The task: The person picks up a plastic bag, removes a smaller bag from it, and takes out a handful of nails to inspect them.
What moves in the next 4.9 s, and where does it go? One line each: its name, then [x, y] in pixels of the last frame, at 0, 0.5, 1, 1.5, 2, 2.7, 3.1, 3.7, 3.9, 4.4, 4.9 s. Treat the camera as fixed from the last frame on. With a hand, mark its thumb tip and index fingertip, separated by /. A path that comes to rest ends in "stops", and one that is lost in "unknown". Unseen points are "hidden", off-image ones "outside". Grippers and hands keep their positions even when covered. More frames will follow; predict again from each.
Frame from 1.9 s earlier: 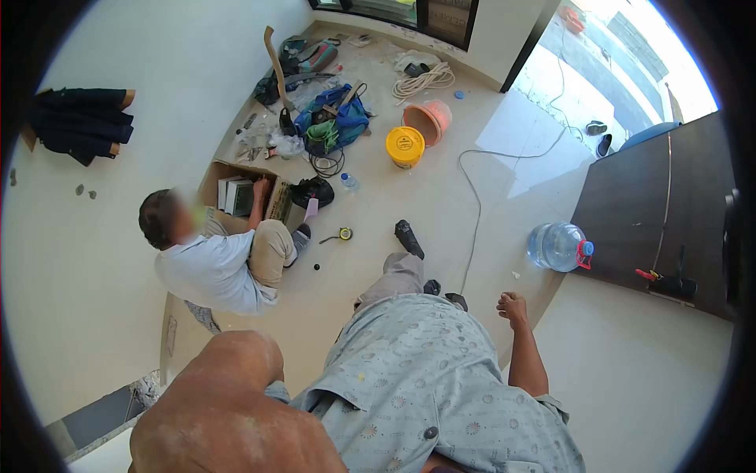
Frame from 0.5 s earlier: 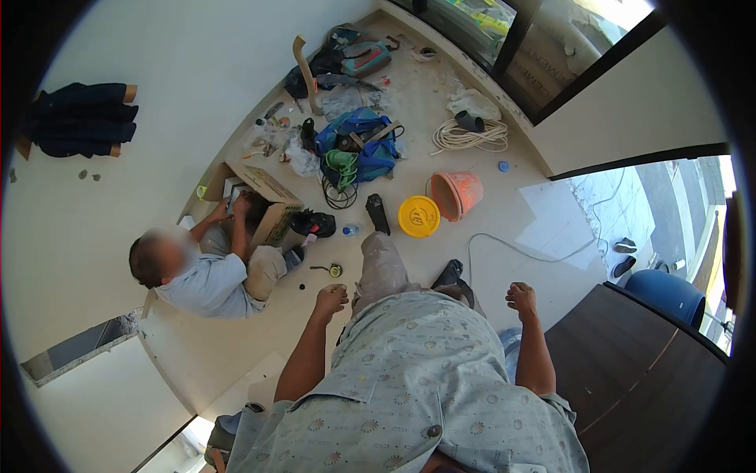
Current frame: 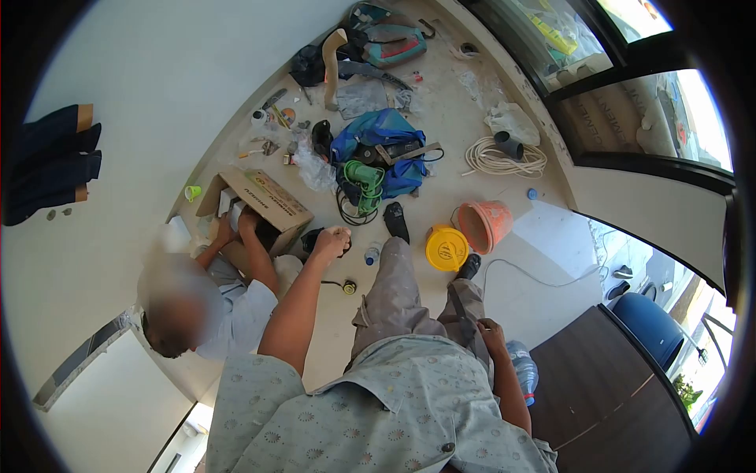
clear plastic bag of nails: [403, 99] [403, 99] [403, 99] [403, 99] [403, 99] [403, 99] [403, 99] [403, 99] [402, 99] [469, 132] [591, 242]
left hand: [348, 233]/[349, 236] [349, 222]/[350, 225] [384, 264]/[381, 267] [412, 266]/[396, 254] [396, 255]/[386, 251] [383, 257]/[376, 254] [388, 253]/[381, 249] [380, 235]/[373, 232] [375, 232]/[369, 229] [395, 240]/[388, 238] [558, 261]/[554, 248]
right hand: [476, 323]/[476, 322] [467, 316]/[465, 314] [463, 326]/[464, 321] [474, 294]/[475, 291] [406, 207]/[410, 205] [360, 192]/[368, 193] [383, 178]/[389, 182] [413, 120]/[412, 113] [416, 116]/[414, 114] [479, 125]/[474, 122] [609, 261]/[608, 232]

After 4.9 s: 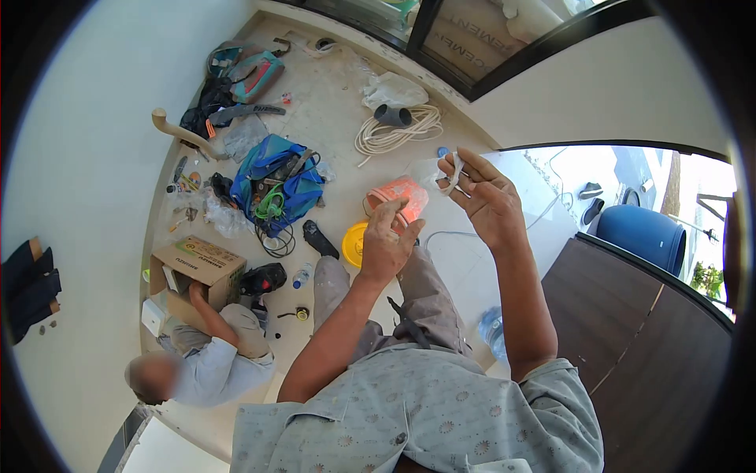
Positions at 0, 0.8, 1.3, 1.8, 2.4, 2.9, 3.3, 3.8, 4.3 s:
clear plastic bag of nails: [435, 177] [477, 319] [488, 348] [448, 369] [512, 368] [584, 322] [611, 298] [655, 243] [663, 214]
left hand: [410, 221]/[399, 207] [489, 380]/[499, 358] [481, 408]/[494, 402] [491, 447]/[506, 443] [523, 397]/[533, 386] [611, 349]/[609, 343] [642, 327]/[638, 324] [683, 264]/[677, 264] [690, 216]/[683, 213]
right hand: [473, 188]/[458, 151] [489, 348]/[489, 312] [497, 375]/[505, 336] [418, 355]/[408, 344] [473, 360]/[469, 342] [555, 316]/[553, 307] [589, 303]/[584, 293] [630, 236]/[625, 224] [642, 202]/[637, 195]

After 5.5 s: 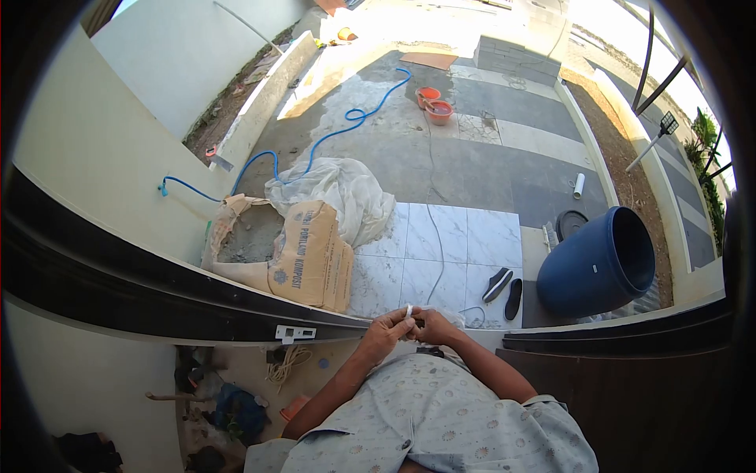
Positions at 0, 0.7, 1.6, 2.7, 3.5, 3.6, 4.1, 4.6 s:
left hand: [411, 321]/[419, 312] [394, 311]/[402, 300] [400, 315]/[409, 303] [388, 308]/[400, 301] [410, 315]/[420, 309] [406, 315]/[416, 310] [414, 321]/[426, 309] [440, 346]/[450, 335]
right hand: [410, 332]/[406, 319] [420, 312]/[411, 315] [411, 317]/[410, 320] [419, 319]/[411, 317] [411, 333]/[406, 329] [415, 331]/[408, 325] [437, 339]/[424, 309] [413, 341]/[405, 325]

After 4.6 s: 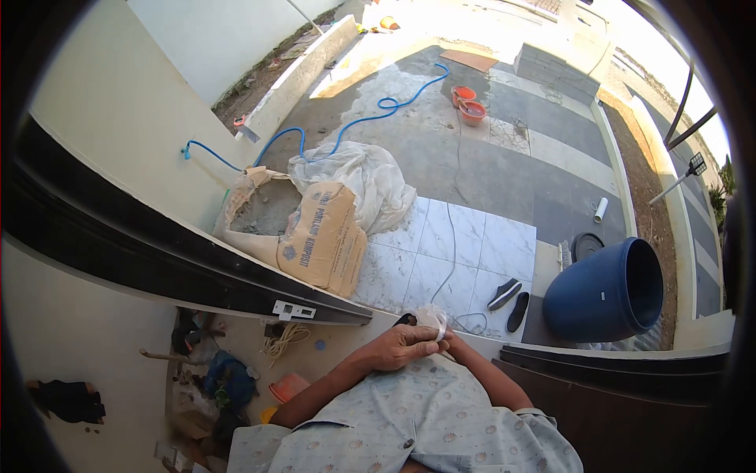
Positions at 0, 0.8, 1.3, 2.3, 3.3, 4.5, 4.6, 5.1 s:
clear plastic bag of nails: [432, 322] [438, 319] [441, 320] [391, 315] [396, 350] hidden hidden [304, 363]
left hand: [435, 347]/[447, 338] [404, 320]/[408, 320] [410, 293]/[429, 301] [387, 329]/[399, 334] [384, 342]/[396, 353] outside outside outside
right hand: [410, 337]/[406, 320] [430, 319]/[428, 307] [430, 311]/[429, 291] [387, 303]/[399, 291] [390, 340]/[382, 342] [423, 356]/[420, 356] [409, 361]/[405, 360] [296, 367]/[300, 359]

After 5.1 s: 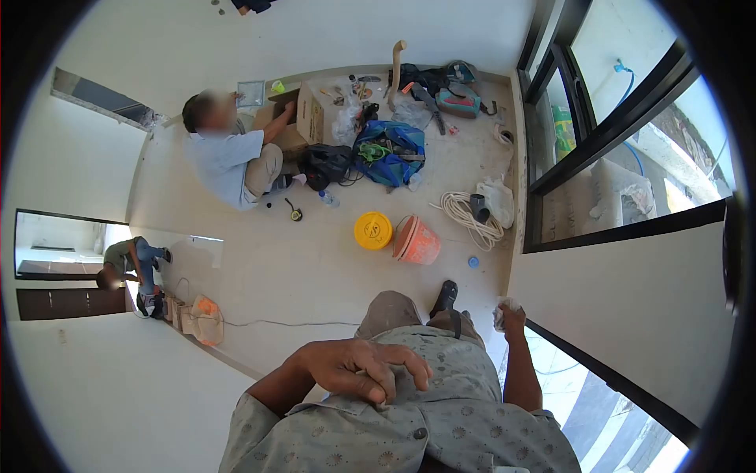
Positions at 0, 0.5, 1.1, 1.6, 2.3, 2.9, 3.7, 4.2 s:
clear plastic bag of nails: [506, 313] [466, 318] [428, 289] [399, 215] [377, 135] [386, 160] [366, 155] [417, 83]
left hand: [380, 402]/[388, 406] [312, 232]/[317, 239] [283, 221]/[286, 226] [307, 153]/[308, 159] [335, 157]/[333, 161] [342, 164]/[340, 163] [360, 154]/[364, 151] [339, 66]/[342, 74]
right hand: [500, 306]/[504, 303] [460, 304]/[466, 307] [423, 273]/[429, 277] [395, 194]/[402, 198] [369, 122]/[382, 125] [381, 151]/[390, 152] [357, 140]/[367, 149] [403, 62]/[412, 68]

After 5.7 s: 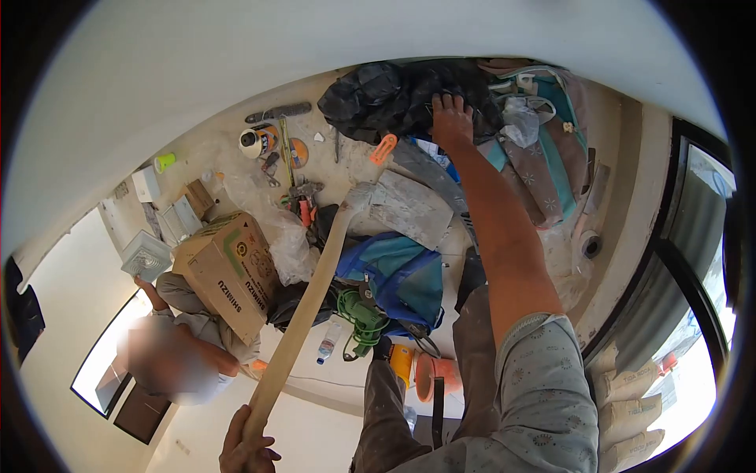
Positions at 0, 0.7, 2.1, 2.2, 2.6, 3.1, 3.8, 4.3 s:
hoe with wooden handle: [310, 305] [290, 325] [333, 452] stops
black waist pouch: [449, 98] [440, 108] outside outside outside outside outside outside
small blue and white box: [435, 151] [435, 151] [456, 420] [448, 416] outside outside stops
left hand: [263, 445]/[272, 439] [247, 445]/[262, 440] outside outside outside outside outside outside
right hand: [434, 125]/[437, 97] [467, 100]/[462, 91] outside outside outside outside outside outside

